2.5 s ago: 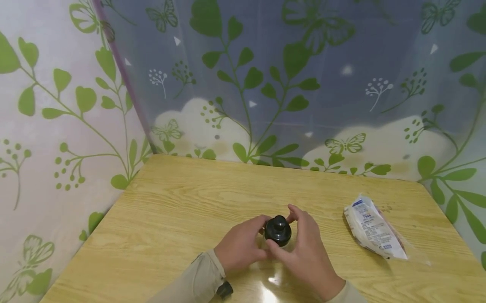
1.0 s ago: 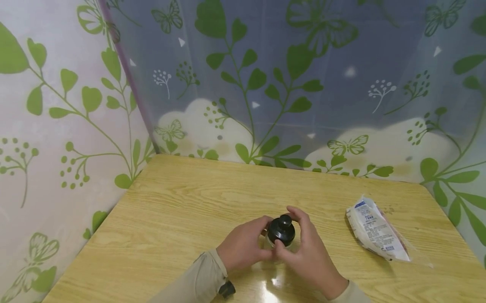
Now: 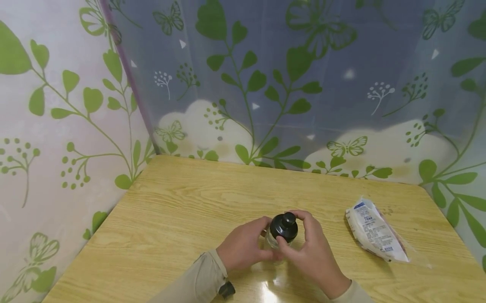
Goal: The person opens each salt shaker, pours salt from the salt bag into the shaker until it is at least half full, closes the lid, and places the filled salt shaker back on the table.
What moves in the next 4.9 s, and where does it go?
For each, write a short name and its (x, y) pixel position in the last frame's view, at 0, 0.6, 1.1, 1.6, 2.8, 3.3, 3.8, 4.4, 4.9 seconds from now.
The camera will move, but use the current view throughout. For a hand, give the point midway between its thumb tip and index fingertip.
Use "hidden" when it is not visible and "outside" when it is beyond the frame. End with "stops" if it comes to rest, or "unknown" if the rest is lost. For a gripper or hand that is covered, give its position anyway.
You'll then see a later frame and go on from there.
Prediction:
black shaker lid: (284, 227) (284, 227) (292, 227) (338, 246) hidden hidden (426, 290) stops
right hand: (281, 223) (281, 222) (288, 222) (330, 239) unknown

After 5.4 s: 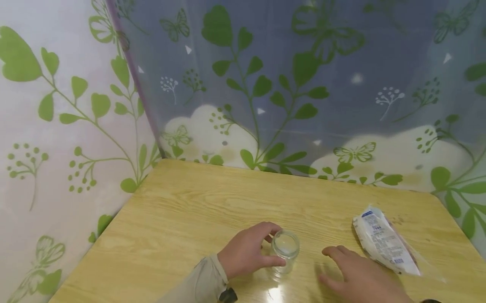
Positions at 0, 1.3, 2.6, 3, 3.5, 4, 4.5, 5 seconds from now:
white plastic salt bag: (384, 241) (384, 241) (367, 239) (350, 242) (329, 245) (319, 247) (315, 248) (313, 250)
right hand: (315, 259) (319, 248) (369, 232) (350, 235) (329, 242) (319, 245) stops

